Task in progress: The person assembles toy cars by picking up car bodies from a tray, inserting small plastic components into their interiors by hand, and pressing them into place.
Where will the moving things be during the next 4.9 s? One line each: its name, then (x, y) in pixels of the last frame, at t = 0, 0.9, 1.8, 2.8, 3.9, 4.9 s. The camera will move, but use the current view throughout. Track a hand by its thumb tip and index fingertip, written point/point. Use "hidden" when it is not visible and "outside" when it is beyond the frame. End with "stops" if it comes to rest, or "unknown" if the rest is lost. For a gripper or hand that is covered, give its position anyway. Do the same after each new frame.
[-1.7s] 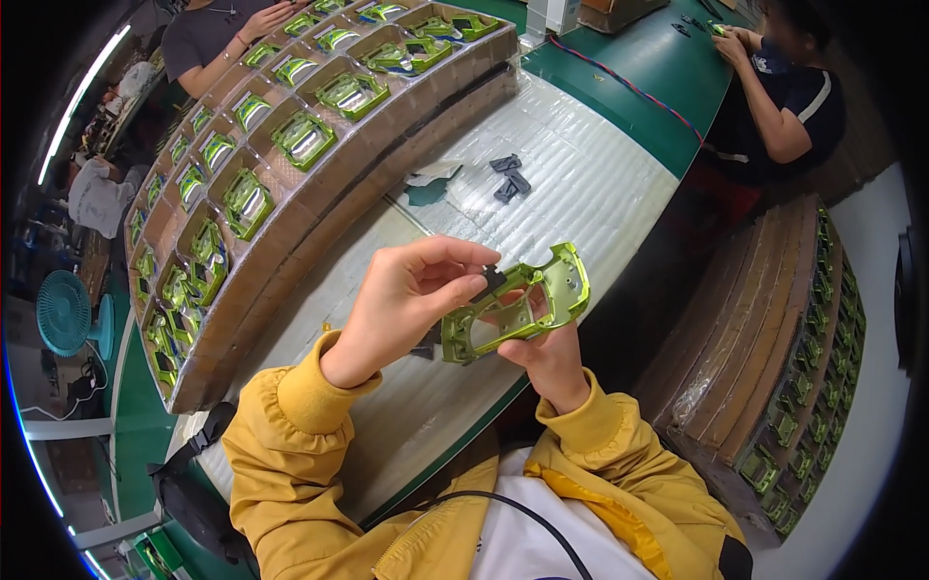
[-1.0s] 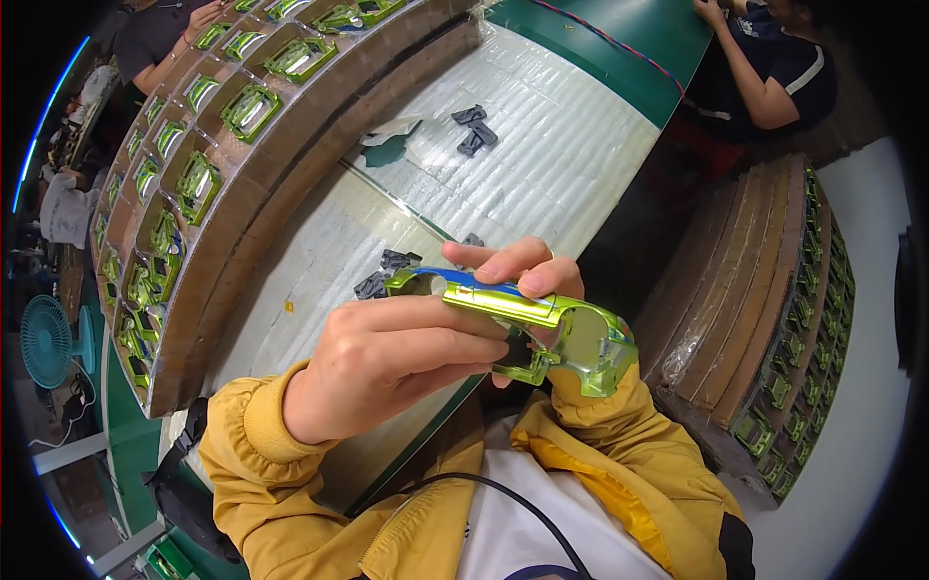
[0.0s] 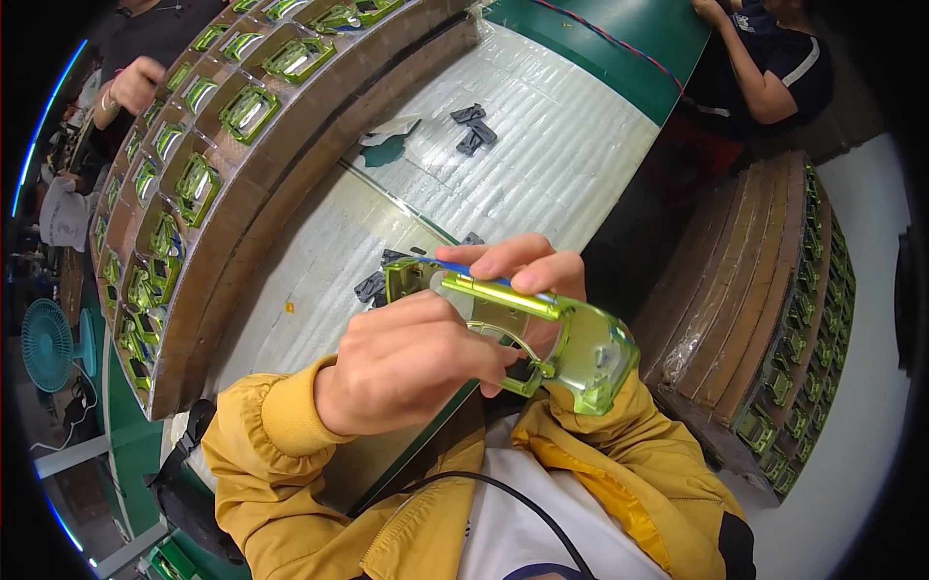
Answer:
green toy car body: (511, 322) (517, 357) (546, 336) (543, 226) (558, 234) (516, 274)
small black plastic insert: (473, 239) (473, 239) (473, 239) (473, 239) (473, 239) (503, 245)
small black plastic insert: (466, 113) (466, 113) (466, 113) (464, 124) (449, 194) (445, 188)
left hand: (483, 376)/(493, 372) (477, 352)/(465, 250) (511, 385)/(487, 280) (455, 125)/(446, 120) (432, 195)/(431, 191) (476, 256)/(476, 241)
right hand: (480, 374)/(519, 289) (485, 368)/(513, 327) (505, 325)/(537, 297) (546, 258)/(561, 183) (540, 276)/(585, 191) (514, 322)/(531, 215)

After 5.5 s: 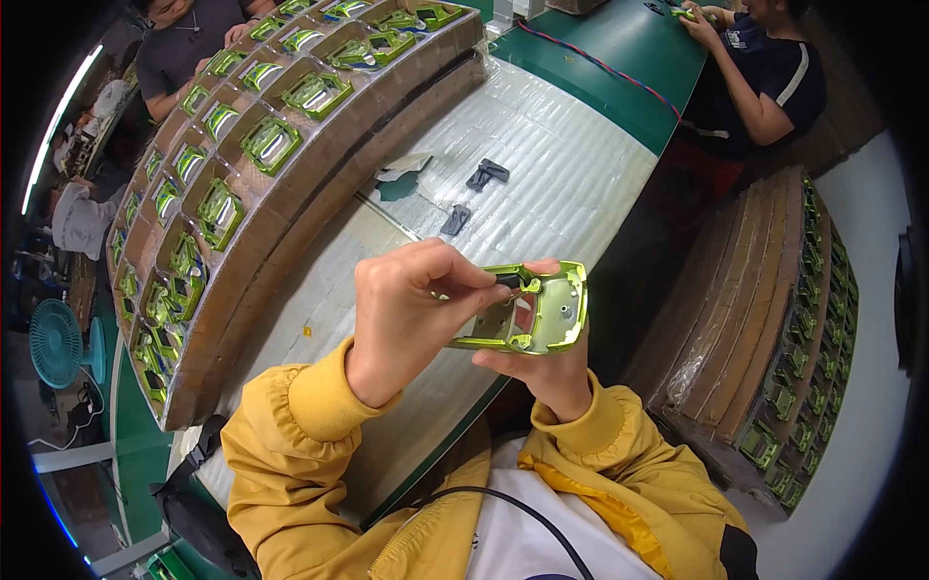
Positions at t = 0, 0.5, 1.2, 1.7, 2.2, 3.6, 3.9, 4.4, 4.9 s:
green toy car body: (515, 307) (515, 317) (406, 329) (425, 333) (448, 322) (440, 261) (470, 278) (490, 276) (497, 275)
small black plastic insert: (507, 280) (500, 282) hidden hidden hidden hidden hidden (474, 248) (485, 248)
left hand: (493, 288)/(478, 280) (493, 296)/(496, 271) (470, 304)/(435, 271) (471, 307)/(456, 286) (491, 294)/(486, 266) (445, 242)/(445, 225) (468, 263)/(462, 237) (477, 265)/(474, 243) (483, 262)/(474, 244)
right hand: (474, 361)/(521, 272) (466, 365)/(527, 274) (488, 330)/(484, 282) (476, 297)/(499, 281) (489, 291)/(506, 278) (546, 262)/(521, 208) (475, 325)/(492, 219) (481, 319)/(499, 224) (493, 314)/(511, 231)

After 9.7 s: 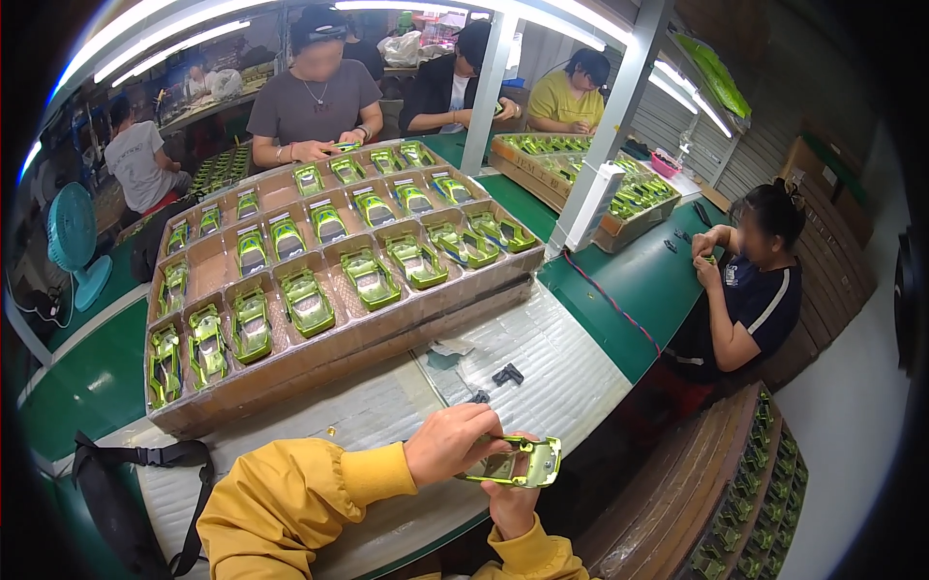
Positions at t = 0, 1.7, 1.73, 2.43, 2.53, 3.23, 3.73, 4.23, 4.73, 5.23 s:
green toy car body: (507, 461) (505, 461) (505, 461) (502, 461) (503, 459) (518, 454) (525, 459) (518, 449) (497, 396) (490, 399)
left hand: (504, 446)/(491, 435) (504, 450)/(492, 437) (504, 450)/(492, 437) (500, 449)/(487, 439) (499, 446)/(487, 436) (505, 474)/(507, 419) (486, 461)/(525, 421) (493, 467)/(511, 408) (446, 380)/(519, 422) (447, 381)/(518, 420)
right hand: (487, 482)/(516, 435) (482, 485)/(515, 433) (483, 485)/(515, 433) (484, 483)/(513, 437) (485, 480)/(512, 436) (507, 472)/(534, 426) (503, 488)/(554, 416) (498, 484)/(551, 413) (507, 472)/(546, 415) (501, 469)/(530, 419)

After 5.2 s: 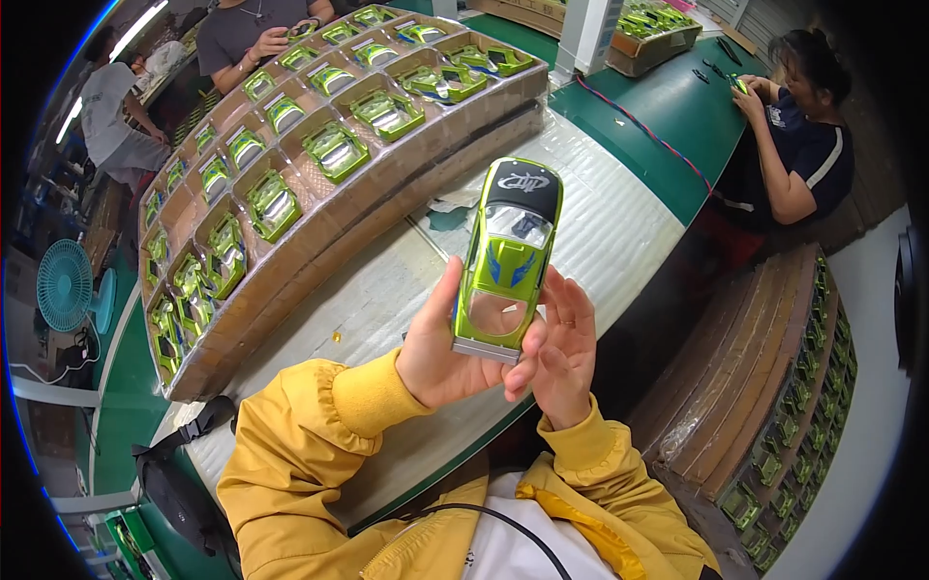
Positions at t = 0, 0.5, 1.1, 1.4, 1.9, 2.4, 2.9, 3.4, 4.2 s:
green toy car body: (508, 258) (494, 222) hidden hidden hidden (202, 184) stops
green toy car body: (215, 175) (215, 175) (215, 175) (215, 175) (196, 172) (576, 344) (601, 292) (555, 308) (547, 352)
small black plastic insert: (499, 258) (499, 258) (499, 258) (499, 258) (499, 258) (499, 258) (501, 256) (544, 301) (546, 382)
left hand: (445, 245)/(549, 281) (465, 231)/(521, 242) (180, 205)/(155, 226) (215, 160)/(182, 169) (200, 157)/(166, 157) (553, 366)/(535, 320) (502, 269)/(486, 256) (528, 303)/(525, 295) (516, 387)/(531, 372)
right hand: (537, 348)/(566, 277) (547, 333)/(563, 283) (520, 332)/(540, 349) (497, 348)/(530, 367) (510, 341)/(533, 363) (588, 319)/(496, 291) (613, 322)/(597, 268) (505, 342)/(545, 273) (513, 404)/(563, 313)

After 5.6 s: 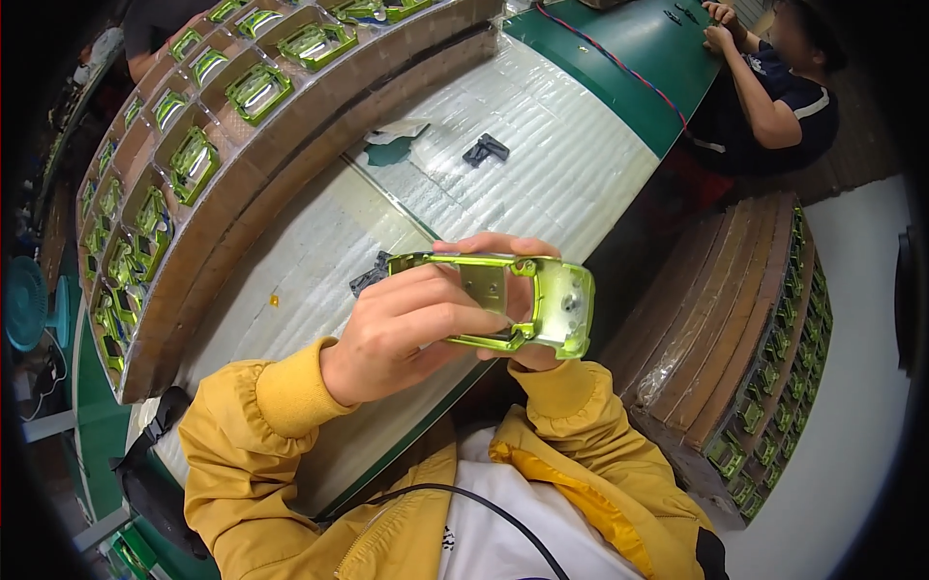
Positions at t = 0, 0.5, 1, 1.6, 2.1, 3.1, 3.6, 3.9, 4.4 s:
green toy car body: (493, 300) (506, 317) (510, 315) (508, 312) (507, 311) (510, 323) (512, 318) stops
small black plastic insert: (504, 332) (515, 355) (512, 353) (513, 350) (517, 345) (510, 355) (512, 351) (511, 346) hidden
left hand: (473, 345)/(489, 325) (484, 364)/(505, 350) (482, 364)/(502, 350) (482, 364)/(500, 351) (478, 360)/(502, 347) (480, 367)/(508, 352) (483, 374)/(510, 356) (485, 366)/(504, 348) (469, 323)/(476, 242)
right hand: (479, 367)/(515, 241) (493, 398)/(520, 282) (491, 398)/(529, 284) (495, 398)/(526, 275) (499, 396)/(532, 270) (490, 405)/(529, 276) (491, 402)/(529, 273) (495, 395)/(534, 273) (500, 293)/(486, 229)

